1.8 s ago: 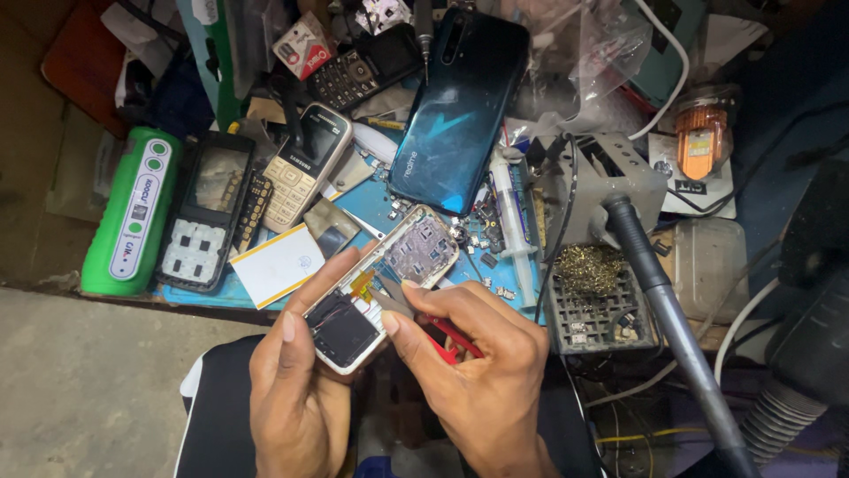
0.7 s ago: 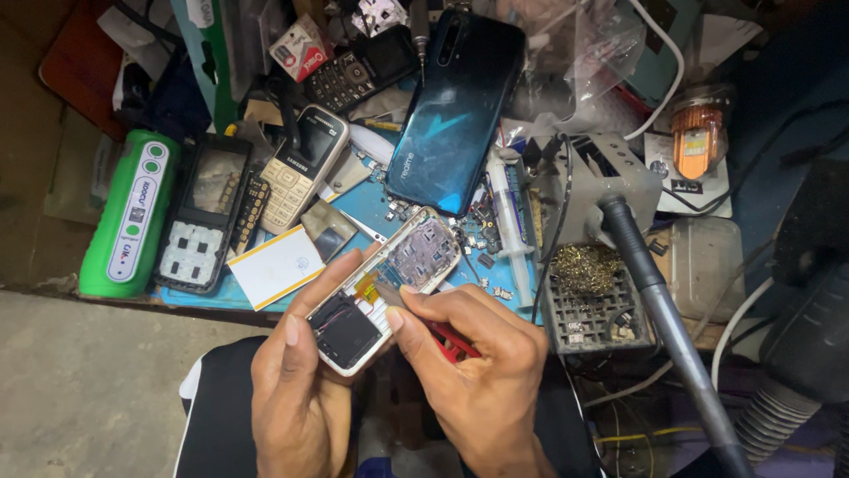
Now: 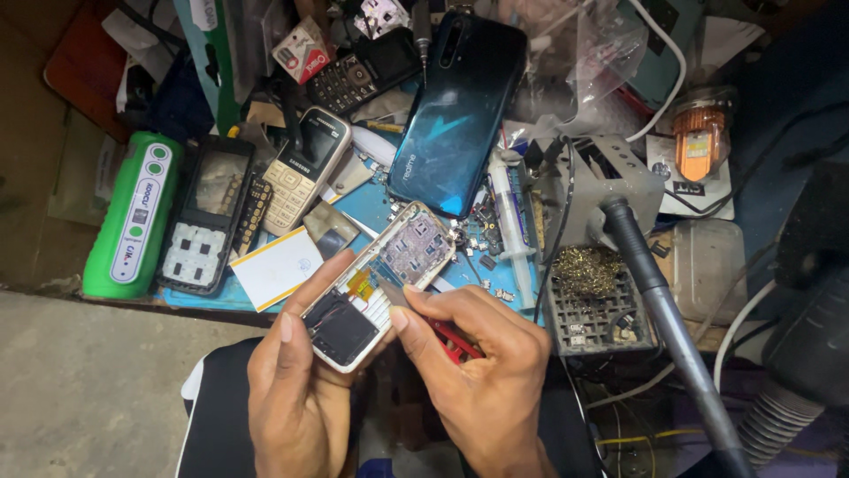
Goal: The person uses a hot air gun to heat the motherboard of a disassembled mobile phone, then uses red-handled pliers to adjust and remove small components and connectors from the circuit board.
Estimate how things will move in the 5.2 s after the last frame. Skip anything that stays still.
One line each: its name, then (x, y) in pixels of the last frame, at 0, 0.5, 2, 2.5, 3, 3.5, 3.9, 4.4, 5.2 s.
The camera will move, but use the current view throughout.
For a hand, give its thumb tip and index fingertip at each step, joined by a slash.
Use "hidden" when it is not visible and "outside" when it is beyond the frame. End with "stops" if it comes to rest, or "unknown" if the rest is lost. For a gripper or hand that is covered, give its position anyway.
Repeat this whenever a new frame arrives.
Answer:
white disassembled phone: (378, 287) (378, 287) (381, 289) (382, 292) (374, 289) (378, 289) (379, 291) (374, 289) (341, 281)
red-handled snips: (434, 328) (426, 326) (428, 327) (429, 327) (432, 328) (427, 328) (428, 329) (433, 326) (413, 332)
left hand: (277, 314)/(337, 264) (281, 315)/(340, 264) (286, 317)/(342, 268) (289, 320)/(345, 268) (274, 320)/(337, 267) (281, 318)/(339, 266) (285, 319)/(343, 270) (277, 320)/(336, 267) (236, 311)/(296, 260)
right hand: (401, 313)/(416, 291) (392, 317)/(413, 294) (394, 317)/(415, 294) (398, 315)/(413, 296) (401, 314)/(418, 292) (394, 315)/(415, 292) (398, 314)/(413, 295) (404, 313)/(418, 291) (425, 348)/(413, 332)

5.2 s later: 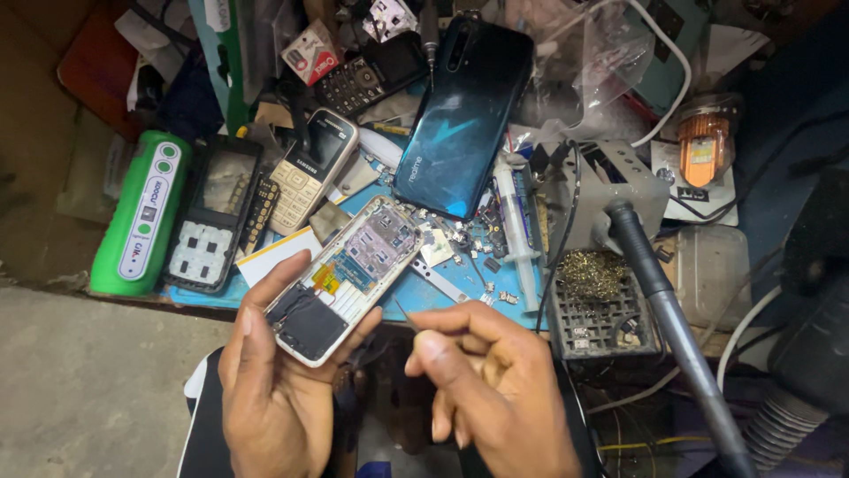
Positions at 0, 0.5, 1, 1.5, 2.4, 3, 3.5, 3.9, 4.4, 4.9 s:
white disassembled phone: (345, 280) (343, 280) (343, 277) (344, 275) (347, 279) (348, 278) (359, 284) (367, 288) stops
red-handled snips: (417, 332) (428, 386) (436, 401) (441, 389) (447, 372) (455, 383) (444, 366) (434, 321) (424, 322) (421, 324)
left hand: (241, 309)/(301, 258) (239, 305)/(299, 258) (242, 301)/(301, 255) (241, 300)/(302, 253) (243, 304)/(307, 254) (245, 302)/(308, 255) (253, 299)/(319, 255) (267, 299)/(331, 257) (271, 301)/(334, 260) (275, 302)/(335, 262)
right hand: (429, 348)/(417, 331) (447, 339)/(408, 345) (454, 358)/(415, 373) (462, 339)/(417, 352) (416, 378)/(440, 335) (420, 387)/(450, 349) (412, 381)/(438, 329) (400, 334)/(425, 280) (392, 325)/(408, 290) (390, 322)/(404, 293)

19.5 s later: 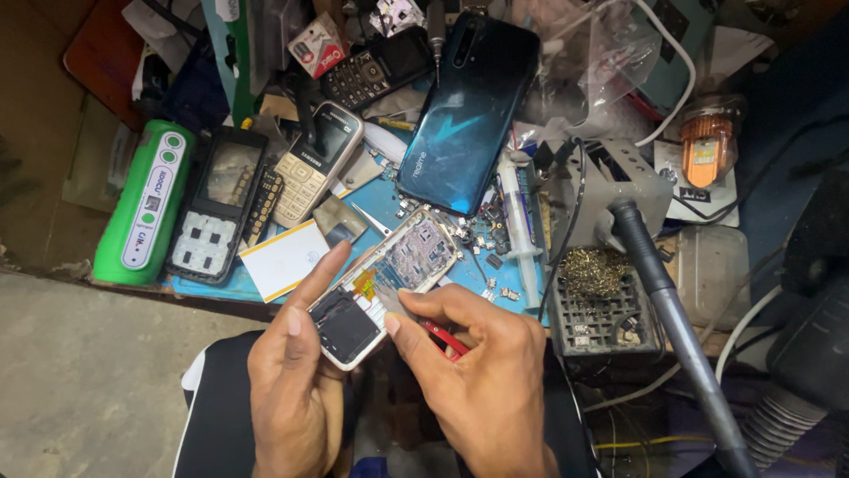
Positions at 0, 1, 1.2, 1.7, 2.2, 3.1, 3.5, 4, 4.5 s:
white disassembled phone: (383, 287) (381, 286) (381, 285) (383, 287) (384, 287) (385, 289) (352, 291) (340, 289) (357, 303)
red-handled snips: (427, 327) (427, 330) (425, 329) (430, 327) (428, 327) (425, 330) (446, 307) (449, 366) (469, 365)
left hand: (291, 307)/(339, 257) (292, 310)/(341, 258) (292, 300)/(342, 251) (291, 306)/(344, 257) (291, 309)/(345, 258) (292, 311)/(343, 260) (244, 307)/(307, 253) (230, 308)/(292, 256) (245, 307)/(318, 267)
right hand: (395, 321)/(409, 297) (394, 318)/(408, 298) (393, 316)/(408, 300) (401, 321)/(409, 300) (397, 316)/(409, 297) (393, 317)/(408, 297) (414, 317)/(428, 284) (434, 408)/(442, 319) (452, 396)/(469, 311)

